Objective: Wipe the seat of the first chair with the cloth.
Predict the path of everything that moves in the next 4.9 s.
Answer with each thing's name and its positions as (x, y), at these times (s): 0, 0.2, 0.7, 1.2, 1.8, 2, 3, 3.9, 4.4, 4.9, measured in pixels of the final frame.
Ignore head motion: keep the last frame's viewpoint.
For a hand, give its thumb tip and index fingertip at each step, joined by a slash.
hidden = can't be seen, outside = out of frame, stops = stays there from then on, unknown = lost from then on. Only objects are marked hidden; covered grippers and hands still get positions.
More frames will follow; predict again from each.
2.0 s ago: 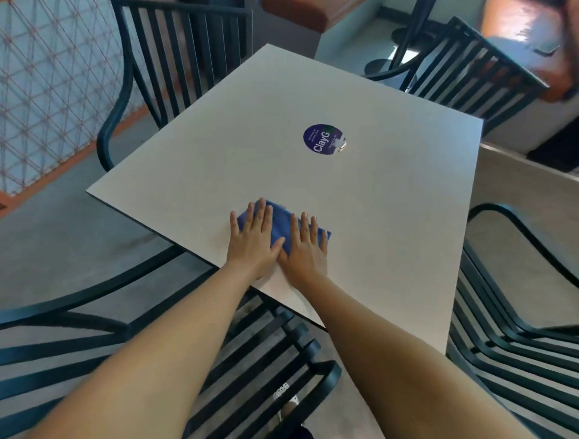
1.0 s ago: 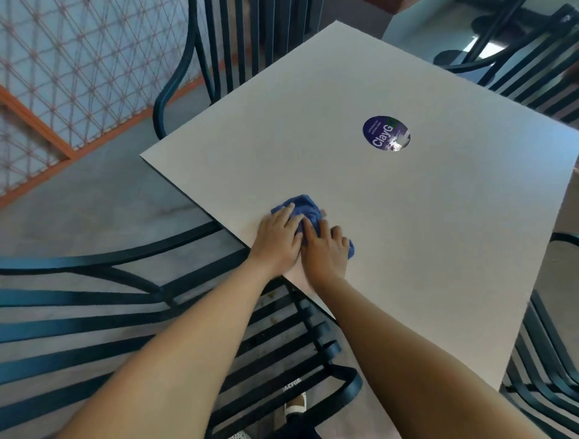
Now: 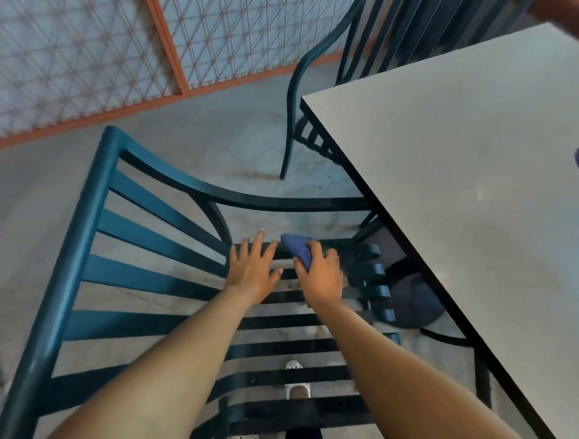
blue cloth: (301, 252) (293, 252) (278, 251) (271, 267) (301, 262) (328, 260) (333, 257) (282, 263) (292, 268) (308, 270)
left hand: (281, 264)/(274, 232) (279, 259)/(272, 234) (266, 255)/(258, 238) (260, 267)/(253, 239) (277, 257)/(264, 254) (281, 257)/(264, 254) (306, 256)/(301, 246) (265, 291)/(258, 270) (271, 279)/(260, 267) (286, 279)/(278, 270)
right hand: (297, 257)/(309, 240) (291, 256)/(302, 237) (266, 253)/(279, 235) (256, 267)/(256, 242) (294, 258)/(289, 241) (319, 252)/(317, 238) (325, 250)/(330, 237) (269, 280)/(273, 257) (285, 283)/(286, 264) (288, 278)/(294, 259)

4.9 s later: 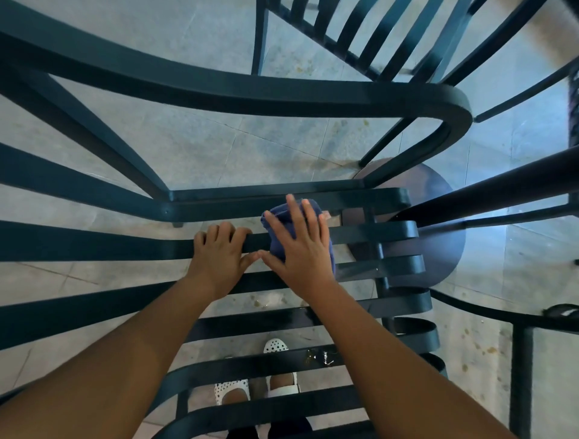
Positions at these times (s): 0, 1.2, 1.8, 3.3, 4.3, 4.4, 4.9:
blue cloth: (297, 234) (383, 238) (299, 261) (325, 265) (410, 261) (412, 260) (338, 295)
left hand: (260, 249)/(246, 233) (255, 254)/(240, 224) (236, 299)/(227, 279) (300, 288)/(287, 268) (302, 286)/(289, 261) (299, 289)/(288, 258) (261, 349)/(247, 294)
right hand: (264, 248)/(274, 215) (372, 224)/(380, 213) (270, 286)/(290, 252) (300, 281)/(309, 253) (393, 262)/(412, 244) (387, 270)/(408, 250) (327, 306)/(344, 271)

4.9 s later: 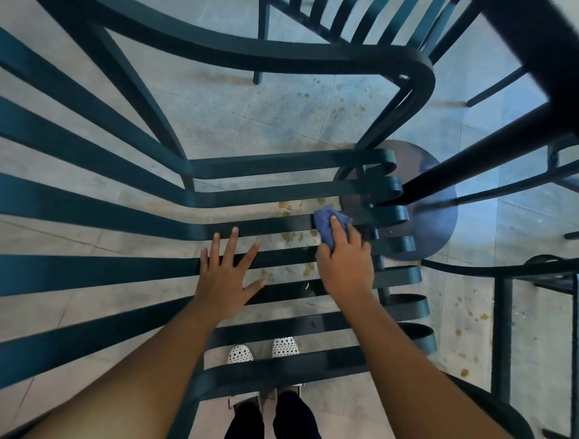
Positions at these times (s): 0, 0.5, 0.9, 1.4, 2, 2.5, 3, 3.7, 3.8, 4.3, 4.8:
blue cloth: (332, 231) (286, 251) (251, 258) (332, 247) (387, 239) (404, 238) (266, 290) (293, 295) (306, 294) (311, 291) (358, 287)
left hand: (268, 276)/(256, 237) (248, 284)/(230, 252) (233, 279)/(221, 265) (311, 262)/(302, 237) (281, 261)/(268, 244) (259, 271)/(241, 239) (231, 336)/(221, 302) (248, 307)/(227, 294) (250, 306)/(230, 292) (281, 297)/(255, 292) (297, 293)/(273, 284)
right hand: (322, 239)/(336, 212) (260, 273)/(267, 238) (232, 276)/(231, 240) (314, 267)/(319, 242) (367, 246)/(378, 226) (385, 247)/(406, 228) (240, 307)/(250, 267) (278, 302)/(273, 268) (291, 299)/(286, 266) (298, 298)/(289, 266) (341, 288)/(339, 259)

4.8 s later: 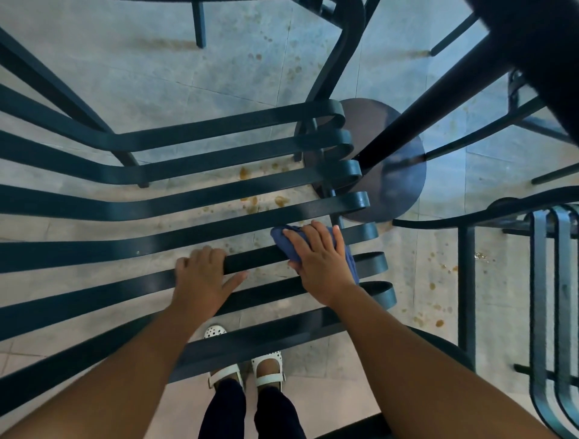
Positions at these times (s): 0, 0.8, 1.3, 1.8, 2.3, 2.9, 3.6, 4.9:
blue cloth: (310, 251) (361, 234) (216, 318) (203, 324) (279, 301) (317, 294) (360, 265) (218, 334)
left hand: (247, 264)/(223, 259) (235, 300)/(213, 257) (181, 327)/(168, 274) (195, 316)/(175, 271) (239, 311)/(222, 288) (271, 301)/(253, 290) (262, 333)/(248, 279) (206, 385)/(201, 324)
right hand: (292, 254)/(288, 224) (343, 255)/(366, 218) (203, 334)/(209, 283) (169, 345)/(173, 291) (271, 305)/(267, 270) (305, 295)/(303, 259) (349, 299)/(346, 249) (238, 355)/(206, 320)

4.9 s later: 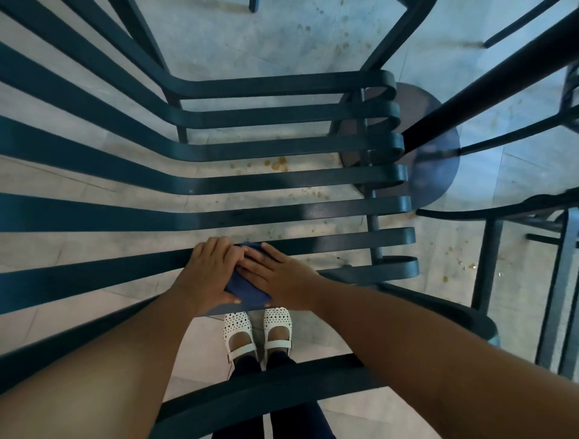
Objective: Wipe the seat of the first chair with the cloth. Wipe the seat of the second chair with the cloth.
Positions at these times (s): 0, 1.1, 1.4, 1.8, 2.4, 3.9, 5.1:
blue cloth: (251, 276) (337, 270) (353, 268) (368, 266) (287, 275) (266, 279) hidden
left hand: (236, 317)/(238, 263) (270, 297)/(290, 261) (270, 288)/(276, 260) (267, 293)/(284, 262) (259, 298)/(265, 244) (251, 254)/(248, 237) unknown
right hand: (267, 298)/(242, 262) (351, 287)/(328, 256) (365, 280)/(345, 253) (370, 280)/(351, 251) (296, 294)/(271, 263) (266, 259)/(267, 247) unknown

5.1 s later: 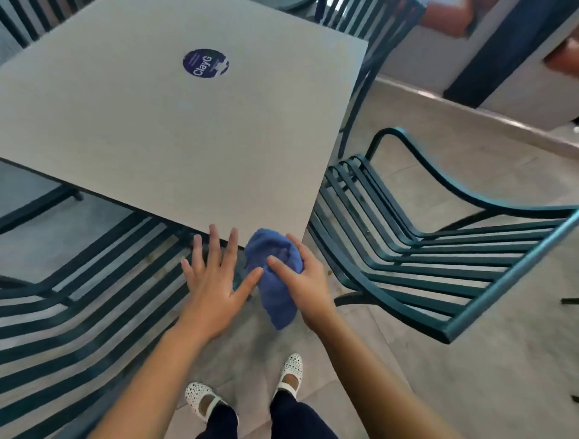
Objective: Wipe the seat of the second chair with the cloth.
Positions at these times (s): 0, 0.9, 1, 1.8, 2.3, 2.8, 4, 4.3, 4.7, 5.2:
blue cloth: (273, 274) (446, 228) (462, 223) (491, 203) (477, 183) (459, 157) (377, 192) (357, 208) (349, 233) (336, 253)
left hand: (255, 272)/(223, 227) (439, 251)/(411, 219) (450, 247)/(426, 217) (484, 223)/(450, 210) (467, 195)/(435, 190) (454, 175)/(431, 185) (384, 207)/(371, 224) (371, 223)/(361, 241) (353, 244)/(342, 258) (341, 260)/(331, 276)
right hand: (272, 259)/(280, 237) (454, 230)/(463, 203) (468, 227)/(474, 199) (496, 206)/(487, 183) (479, 177)/(463, 167) (461, 153)/(443, 150) (380, 192)/(364, 195) (361, 206)/(346, 212) (346, 235)/(334, 240) (345, 258)/(327, 263)

